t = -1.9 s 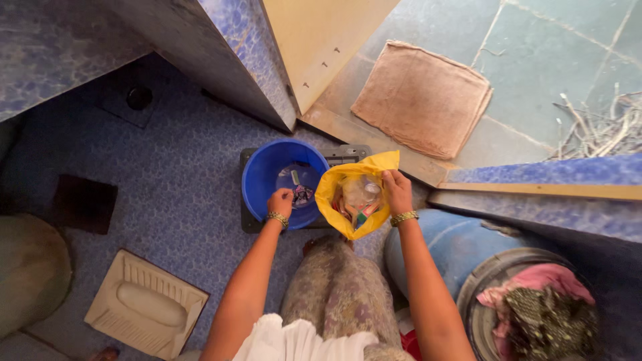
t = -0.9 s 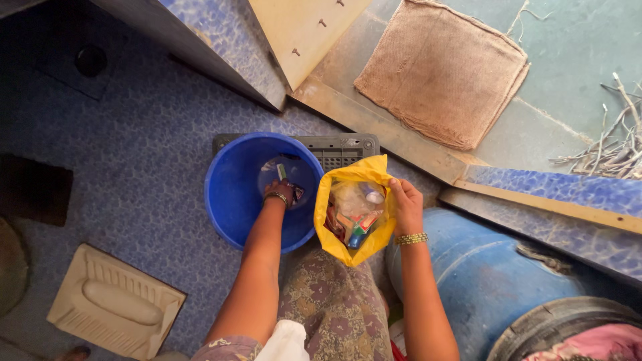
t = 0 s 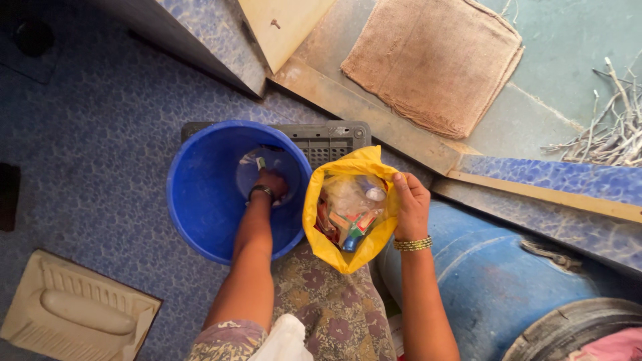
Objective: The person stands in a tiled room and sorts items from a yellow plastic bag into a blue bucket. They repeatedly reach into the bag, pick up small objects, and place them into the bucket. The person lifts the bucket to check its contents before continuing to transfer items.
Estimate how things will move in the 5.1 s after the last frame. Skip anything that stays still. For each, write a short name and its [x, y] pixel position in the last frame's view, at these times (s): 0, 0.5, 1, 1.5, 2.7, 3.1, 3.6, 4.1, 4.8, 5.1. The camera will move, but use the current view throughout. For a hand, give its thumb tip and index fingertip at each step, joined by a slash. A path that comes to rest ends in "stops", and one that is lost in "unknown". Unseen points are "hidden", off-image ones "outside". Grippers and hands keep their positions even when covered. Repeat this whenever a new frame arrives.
yellow plastic bag: [350, 210] [349, 215] [346, 210] [348, 214] [312, 274] [305, 277] [302, 280] [289, 306] [292, 250] [274, 253]
small dark wrapper: [281, 193] [278, 197] [281, 209] [273, 233] hidden hidden hidden hidden hidden hidden
left hand: [281, 194]/[279, 191] [274, 190]/[273, 187] [277, 193]/[277, 189] [280, 213]/[278, 212] [279, 262]/[273, 248] [271, 269]/[275, 244] [297, 254]/[281, 227] [257, 310]/[249, 288] [203, 259]/[218, 242] [173, 270]/[204, 252]
right hand: [399, 176]/[388, 179] [397, 180]/[385, 184] [386, 179]/[376, 182] [395, 180]/[384, 182] [373, 223]/[358, 221] [367, 234]/[354, 237] [352, 249]/[339, 255] [359, 249]/[343, 248] [376, 209]/[363, 201] [357, 219]/[369, 195]

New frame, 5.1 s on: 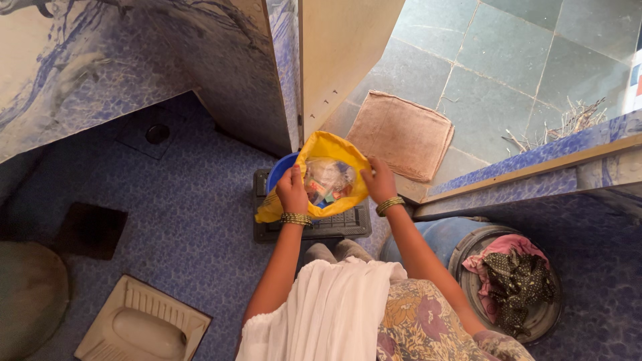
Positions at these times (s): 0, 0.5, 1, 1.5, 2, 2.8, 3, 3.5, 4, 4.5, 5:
yellow plastic bag: [327, 178] [320, 184] [322, 187] [315, 200] [317, 208] [305, 197] [302, 190] [298, 195] [312, 194] [322, 200] [322, 219]
left hand: [296, 165]/[301, 169] [306, 170]/[310, 171] [311, 170]/[314, 171] [316, 175]/[315, 172] [304, 185]/[297, 170] [267, 199]/[263, 187] [257, 201]/[255, 189] [242, 200]/[242, 193] [275, 182]/[274, 181] [296, 184]/[295, 179] [293, 197]/[287, 200]
right hand: [363, 170]/[367, 160] [311, 199]/[306, 187] [313, 192]/[312, 182] [322, 177]/[323, 159] [318, 170]/[318, 166] [326, 164]/[329, 160] [338, 156]/[339, 153] [340, 169]/[342, 166] [348, 174]/[349, 164] [308, 182]/[303, 174] [317, 179]/[315, 174]

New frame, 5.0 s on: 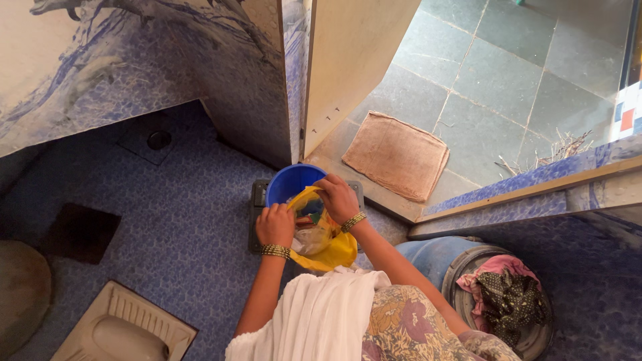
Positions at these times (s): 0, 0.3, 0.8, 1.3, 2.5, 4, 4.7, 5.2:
yellow plastic bag: [320, 231] [315, 224] [308, 212] [303, 205] [294, 191] [298, 189] [304, 202] [306, 194]
left hand: [292, 208]/[286, 211] [285, 211]/[279, 208] [266, 198]/[264, 201] [253, 200]/[249, 199] [234, 198]/[230, 185] [284, 163]/[285, 156] [265, 186]/[251, 180] [264, 194]/[259, 191]
right hand: [317, 191]/[315, 186] [329, 184]/[328, 180] [338, 175]/[336, 171] [349, 177]/[342, 169] [355, 170]/[354, 164] [329, 177]/[331, 164] [310, 168]/[311, 167] [341, 159]/[342, 156]

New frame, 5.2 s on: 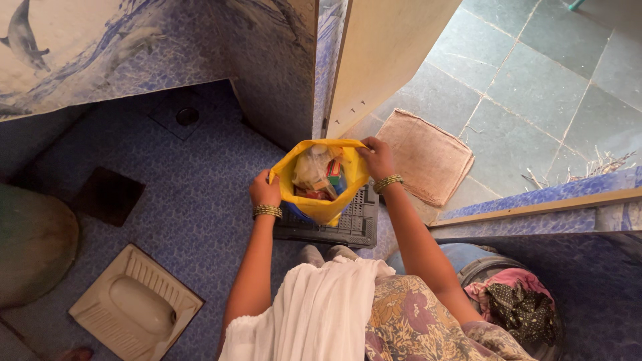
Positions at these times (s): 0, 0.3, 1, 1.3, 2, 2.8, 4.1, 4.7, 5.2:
yellow plastic bag: [319, 180] [319, 190] [316, 180] [315, 176] [291, 193] [325, 195] [327, 189] [332, 187] [336, 183]
left hand: [277, 175]/[272, 172] [274, 174]/[267, 166] [260, 171]/[256, 157] [259, 175]/[255, 158] [294, 168]/[294, 155] [282, 190]/[279, 182] [277, 187]/[261, 168] [277, 186]/[270, 174] [299, 183]/[293, 179]
right hand: [358, 150]/[359, 147] [370, 155]/[372, 152] [377, 154]/[378, 152] [379, 157]/[379, 154] [324, 186]/[326, 167] [342, 161]/[340, 154] [390, 183]/[396, 168] [394, 176]/[402, 169] [381, 165]/[382, 161]

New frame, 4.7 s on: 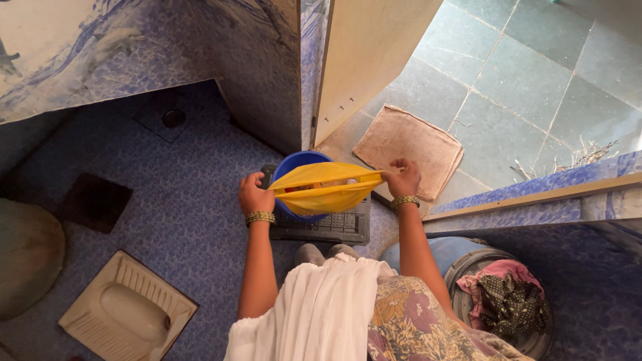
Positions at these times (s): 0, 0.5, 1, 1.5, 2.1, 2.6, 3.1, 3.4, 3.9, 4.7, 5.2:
yellow plastic bag: [323, 187] [327, 182] [340, 182] [361, 186] [377, 169] [387, 152] [368, 165] [363, 181] [362, 196] [371, 189] [370, 189]
left hand: [268, 188]/[261, 176] [290, 184]/[284, 180] [303, 177]/[303, 177] [328, 176]/[327, 176] [338, 152]/[333, 143] [324, 179]/[323, 177] [321, 195]/[320, 194] [312, 198]/[311, 196] [302, 203]/[301, 204] [305, 194]/[301, 189] [300, 193]/[300, 186]
right hand: [384, 174]/[392, 167] [371, 163]/[372, 160] [380, 167]/[381, 159] [389, 176]/[392, 165] [411, 161]/[409, 158] [427, 148]/[424, 141] [392, 168]/[391, 164] [379, 190]/[379, 187] [378, 213]/[381, 212] [391, 208]/[394, 207] [391, 208]/[393, 207]

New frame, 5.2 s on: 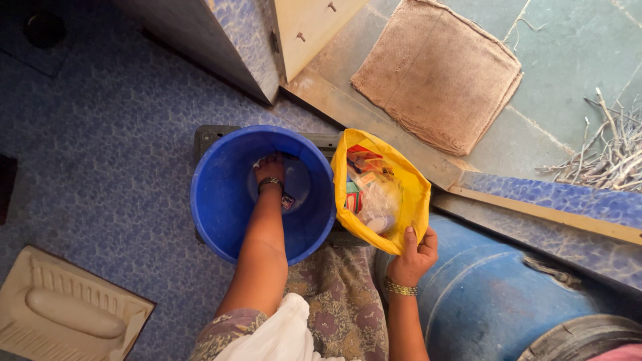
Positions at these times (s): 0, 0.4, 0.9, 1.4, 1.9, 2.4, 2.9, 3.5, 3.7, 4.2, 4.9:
yellow plastic bag: [379, 191] [380, 191] [381, 189] [383, 186] [380, 186] [378, 184] [374, 184] [365, 180] [363, 182] [363, 186] [361, 181]
small green and white packet: hidden hidden hidden hidden hidden hidden hidden hidden hidden [307, 185] [347, 187]
left hand: [277, 164]/[278, 151] [279, 166]/[280, 165] [278, 176]/[274, 166] [277, 178]/[267, 166] [291, 172]/[273, 161] [292, 168]/[292, 170] [299, 172]/[293, 167] [286, 174]/[286, 175] [289, 182]/[289, 184] [306, 194]/[303, 190] [342, 190]/[343, 184]
right hand: [412, 228]/[416, 226] [411, 230]/[414, 227] [412, 228]/[415, 224] [414, 228]/[417, 224] [411, 225]/[413, 222] [408, 224]/[411, 220] [404, 223]/[406, 220] [388, 214]/[390, 209] [384, 213]/[387, 208] [380, 217]/[389, 206] [377, 214]/[384, 205]

